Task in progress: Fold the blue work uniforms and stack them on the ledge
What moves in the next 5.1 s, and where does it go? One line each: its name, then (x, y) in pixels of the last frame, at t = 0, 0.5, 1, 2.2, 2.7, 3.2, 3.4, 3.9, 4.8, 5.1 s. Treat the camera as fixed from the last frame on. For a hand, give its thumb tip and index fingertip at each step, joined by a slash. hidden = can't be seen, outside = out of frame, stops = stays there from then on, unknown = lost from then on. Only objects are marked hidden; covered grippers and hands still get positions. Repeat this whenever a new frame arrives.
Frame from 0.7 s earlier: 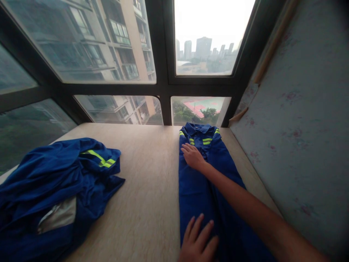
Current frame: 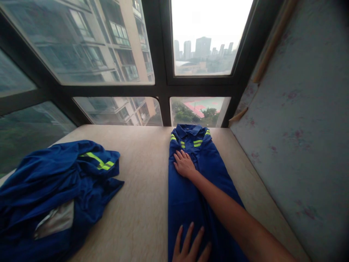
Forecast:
blue work uniform with short reflective stripes: (199, 193) (194, 197) (194, 197) (194, 197) (194, 202) (191, 182) (190, 182) (190, 179) (191, 189) (193, 195)
left hand: (208, 254)/(210, 244) (200, 261)/(202, 245) outside/(205, 247) (207, 233)/(207, 208) (202, 255)/(206, 230) (160, 187)/(169, 188) (155, 189)/(167, 191) (167, 188)/(165, 175) (159, 220)/(155, 208) (157, 211)/(155, 196)
right hand: (174, 163)/(174, 154) (168, 164)/(167, 157) (208, 208)/(201, 195) unknown

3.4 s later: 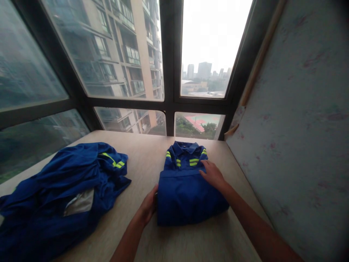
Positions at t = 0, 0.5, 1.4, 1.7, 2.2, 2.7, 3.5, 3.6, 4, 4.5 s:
blue work uniform with short reflective stripes: (189, 187) (190, 185) (190, 194) (192, 199) (191, 195) (189, 199) (189, 207) (189, 207) (190, 208) (191, 189)
left hand: (161, 185)/(169, 189) (170, 185)/(168, 175) (162, 213)/(158, 205) (161, 204)/(159, 193) (180, 175)/(178, 168) (177, 184)/(175, 176) (149, 221)/(165, 217) (150, 221)/(167, 218) (153, 216)/(168, 213) (162, 190)/(164, 189)
right hand: (200, 170)/(199, 163) (213, 176)/(213, 168) (228, 217)/(226, 208) (226, 204)/(226, 194) (200, 175)/(202, 168) (200, 182)/(201, 175) (227, 215)/(214, 207) (226, 214)/(214, 206) (223, 217)/(213, 207) unknown

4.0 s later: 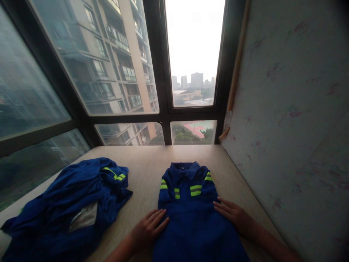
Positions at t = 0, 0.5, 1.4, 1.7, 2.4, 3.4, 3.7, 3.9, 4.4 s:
blue work uniform with short reflective stripes: (191, 213) (190, 194) (186, 188) (193, 187) (210, 157) stops
left hand: (156, 225)/(170, 220) (162, 198)/(165, 197) (160, 194)/(159, 189) (163, 194)/(163, 190) (167, 201)/(166, 193) (167, 201)/(166, 192) (168, 202)/(166, 193) (161, 201)/(161, 191) (95, 182)/(74, 181)

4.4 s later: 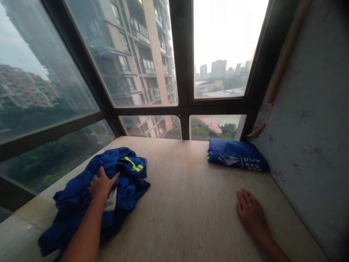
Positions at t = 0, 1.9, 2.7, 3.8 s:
blue work jacket with white chest logo: (105, 189) (150, 170) (136, 186) (179, 183)
left hand: (118, 170)/(101, 166) (127, 142)/(126, 134) (174, 182)/(178, 167) (155, 121)/(150, 117)

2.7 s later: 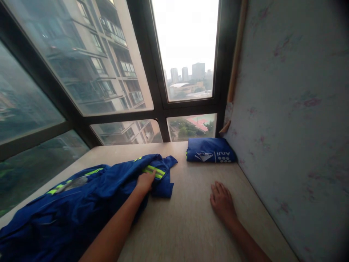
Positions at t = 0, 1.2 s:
blue work jacket with white chest logo: (109, 200) (149, 187)
left hand: (152, 188)/(157, 172) (122, 129)/(117, 126)

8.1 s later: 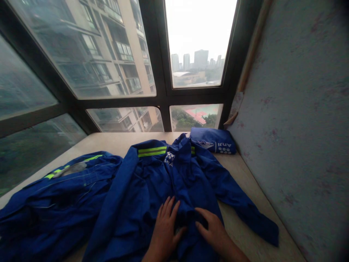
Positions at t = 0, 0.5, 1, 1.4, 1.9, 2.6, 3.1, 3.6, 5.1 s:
blue work jacket with white chest logo: (166, 196) (164, 204) (161, 210) (162, 211) (162, 212) stops
left hand: (181, 227)/(180, 203) (160, 245)/(168, 228) (183, 261)/(187, 261) (189, 241)/(185, 242) (179, 252)/(178, 247) (188, 257)/(186, 253) (187, 254)/(185, 245) (184, 252)/(189, 258) (187, 253)/(186, 260)
right hand: (198, 223)/(193, 210) (208, 217)/(207, 208) (203, 227)/(202, 217) (199, 236)/(194, 230) (195, 248)/(186, 244) (194, 254)/(187, 247) (194, 254)/(185, 250) (193, 259)/(182, 258) outside/(184, 260)

